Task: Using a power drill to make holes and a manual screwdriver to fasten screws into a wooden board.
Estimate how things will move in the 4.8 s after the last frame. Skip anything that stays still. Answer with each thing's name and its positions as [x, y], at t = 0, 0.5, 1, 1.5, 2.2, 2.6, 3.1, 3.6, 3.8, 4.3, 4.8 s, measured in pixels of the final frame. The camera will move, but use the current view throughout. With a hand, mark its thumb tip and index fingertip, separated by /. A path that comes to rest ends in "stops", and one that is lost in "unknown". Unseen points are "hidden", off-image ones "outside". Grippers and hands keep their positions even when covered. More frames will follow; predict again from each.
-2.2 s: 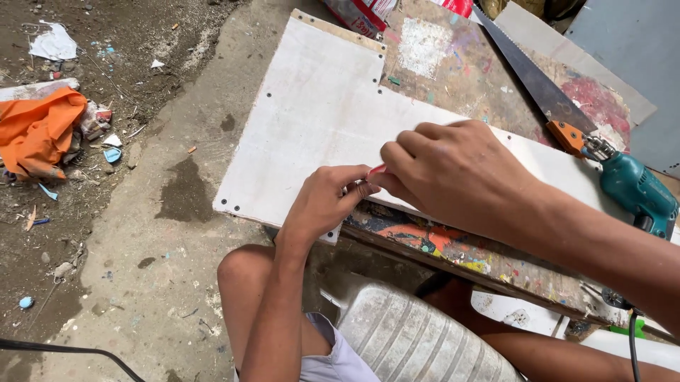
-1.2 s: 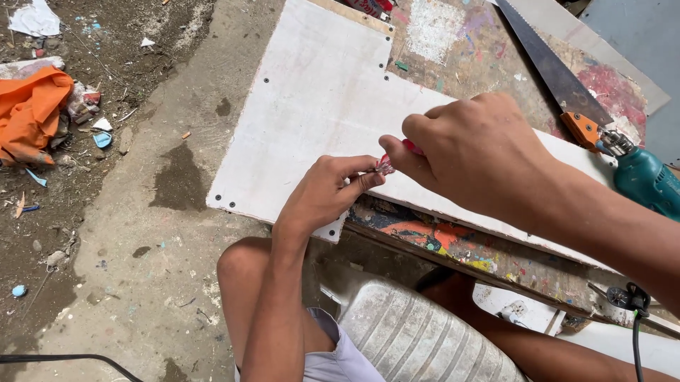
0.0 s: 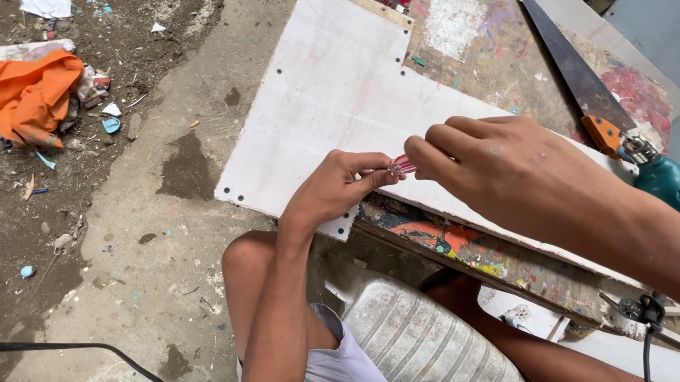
red-handled screwdriver: [402, 166] [404, 159] [410, 163] [412, 156] [402, 162] [398, 164] [394, 171] [378, 180] [401, 171] [373, 177] [379, 175]
left hand: [397, 176]/[405, 178] [410, 172]/[417, 143] [422, 176]/[418, 150] [394, 154]/[412, 137] [397, 158]/[415, 141] [405, 175]/[414, 153] [397, 181]/[412, 154] [385, 175]/[397, 141] [371, 177]/[381, 151] [366, 176]/[383, 171] [371, 176]/[380, 176]
right hand: [434, 164]/[431, 160] [427, 163]/[427, 149] [417, 162]/[458, 164] [394, 144]/[448, 169] [420, 156]/[420, 148] [398, 147]/[432, 165] [421, 172]/[444, 193] [409, 174]/[411, 173] [440, 156]/[423, 171] [406, 178]/[407, 185] [409, 172]/[398, 170]

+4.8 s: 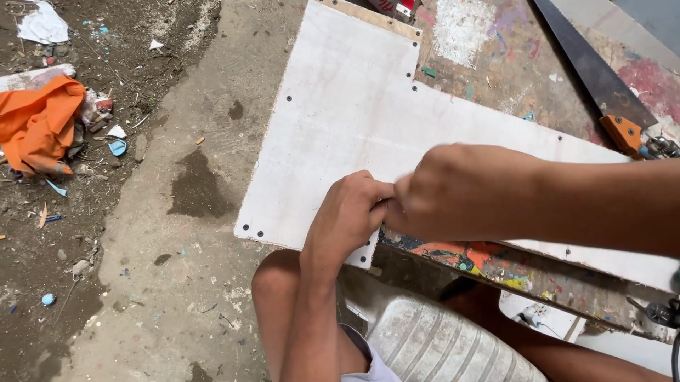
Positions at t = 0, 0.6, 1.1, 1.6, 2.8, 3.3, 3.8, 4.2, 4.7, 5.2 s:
red-handled screwdriver: [400, 206] [408, 203] [426, 199] [434, 202] [404, 205] [417, 192] [429, 201] [424, 201] [417, 202] [422, 199]
left hand: [390, 204]/[399, 204] [374, 196]/[394, 187] [381, 189]/[393, 175] [382, 190]/[391, 174] [380, 196]/[403, 170] [400, 207]/[406, 199] [387, 206]/[404, 184] [400, 203]/[405, 202] [375, 182]/[389, 162] [377, 179]/[382, 159]
right hand: [432, 203]/[419, 200] [455, 195]/[441, 208] [419, 216]/[431, 202] [442, 189]/[438, 215] [445, 206]/[429, 212] [431, 211]/[426, 198] [428, 200]/[440, 207] [437, 211]/[435, 209] [434, 196]/[420, 207] [424, 202]/[426, 206]

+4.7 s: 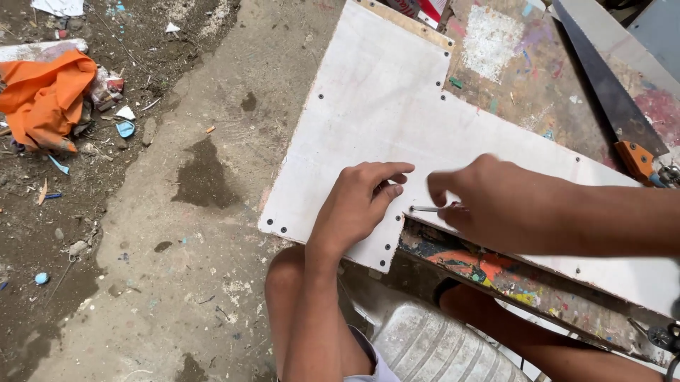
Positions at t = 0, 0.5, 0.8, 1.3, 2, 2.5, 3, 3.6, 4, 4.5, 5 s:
red-handled screwdriver: [441, 209] [445, 207] [434, 206] [453, 206] [455, 208] [455, 207] [442, 210] [433, 204] [439, 200] [442, 209] [459, 199]
left hand: [400, 187]/[415, 168] [401, 183]/[407, 164] [402, 180]/[405, 162] [403, 179]/[403, 162] [405, 179]/[406, 166] [404, 180]/[404, 165] [401, 178]/[401, 164] [391, 176]/[395, 163] stops
right hand: [459, 205]/[443, 215] [447, 210]/[448, 214] [472, 206]/[458, 209] [454, 209]/[458, 208] [460, 211]/[454, 206] [446, 198]/[463, 209] [490, 224]/[469, 230] [469, 205]/[474, 216] [451, 198]/[452, 209] [492, 209]/[505, 211] [455, 203]/[448, 220]

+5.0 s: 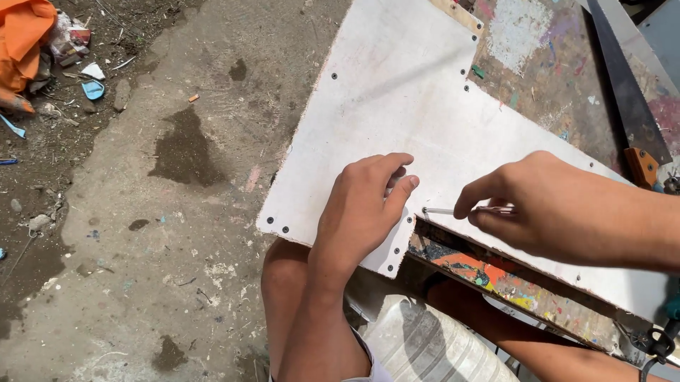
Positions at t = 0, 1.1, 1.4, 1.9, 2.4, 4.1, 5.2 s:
red-handled screwdriver: [483, 211] [472, 211] [462, 206] [462, 214] [452, 209] hidden outside
white wooden board: [478, 149] [478, 149] [478, 149] [478, 149] [478, 149] [522, 165] [552, 191]
black screw: [425, 210] [424, 210] [424, 202] [429, 209] [424, 205] [509, 210] [509, 210]
left hand: [413, 179]/[411, 163] [402, 180]/[402, 165] [406, 173]/[406, 156] [406, 170]/[398, 159] [385, 189]/[387, 172] [289, 183]/[324, 142] [313, 194]/[382, 142]
right hand: [480, 216]/[467, 232] [501, 226]/[491, 226] [485, 235]/[502, 245] [482, 221]/[456, 217] [488, 228]/[496, 235] unknown

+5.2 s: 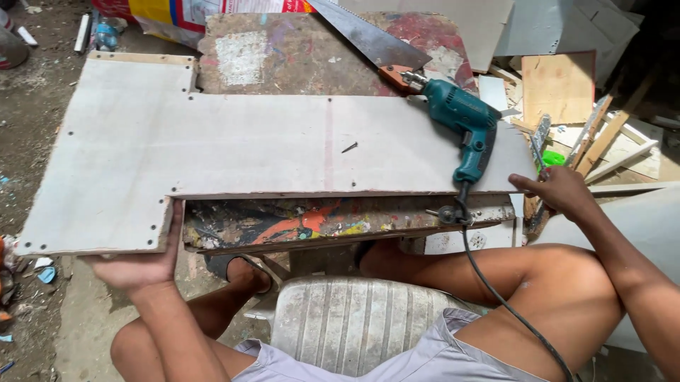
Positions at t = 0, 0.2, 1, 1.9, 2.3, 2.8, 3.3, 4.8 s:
red-handled screwdriver: [543, 170] [536, 180] [524, 183] [524, 200] [526, 200] [528, 205] [542, 192] [476, 111]
white wooden board: [271, 146] [266, 148] [290, 144] [310, 143] [311, 144] [313, 143] [314, 142] [274, 151]
left hand: [76, 251]/[118, 192] [48, 257]/[92, 204] [302, 223]/[304, 219] [477, 210]/[482, 220] [476, 209]/[483, 220] [479, 208]/[485, 222] [514, 216]/[528, 202] [496, 231]/[510, 218]
right hand: [510, 178]/[541, 206] [508, 190]/[542, 205] [506, 216]/[536, 203] [502, 219]/[518, 212] [501, 218]/[517, 215] [507, 219]/[523, 221] [516, 215]/[534, 210] [477, 121]/[482, 119]

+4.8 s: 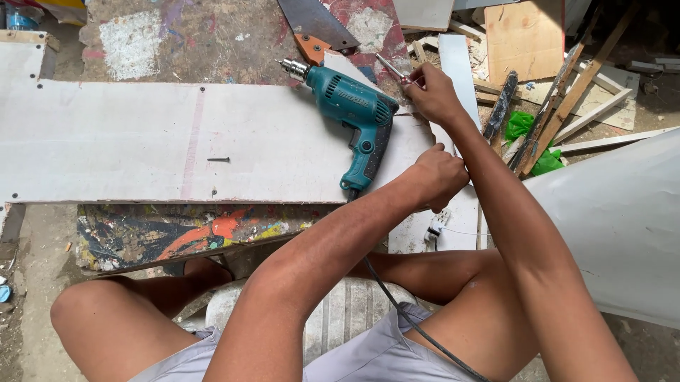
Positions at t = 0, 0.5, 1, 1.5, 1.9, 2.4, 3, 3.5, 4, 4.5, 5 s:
red-handled screwdriver: [402, 76] [379, 89] stops
white wooden board: [186, 143] [163, 139] [171, 142] [149, 152] [149, 152] [204, 143] [213, 144] [212, 149] stops
teal power drill: [356, 108] [356, 108] [356, 108] [355, 119] [368, 100] [547, 153] [639, 251] [627, 255] [590, 235] [574, 232] [546, 224]
left hand: [435, 206]/[449, 191] [456, 189]/[463, 178] [456, 200]/[465, 185] [410, 324]/[417, 303] [328, 258]/[336, 252] [408, 206]/[415, 213] [406, 197]/[394, 235] [404, 210]/[393, 235] [407, 212]/[396, 239] stops
right hand: [405, 87]/[411, 84] [375, 116]/[401, 152] [408, 138]/[431, 153] [338, 168]/[377, 186] [379, 134]/[381, 135] [576, 220]/[525, 189] [646, 318]/[584, 271] [638, 313]/[597, 279] [609, 287]/[580, 257] [596, 279]/[575, 269] [564, 265]/[559, 270]

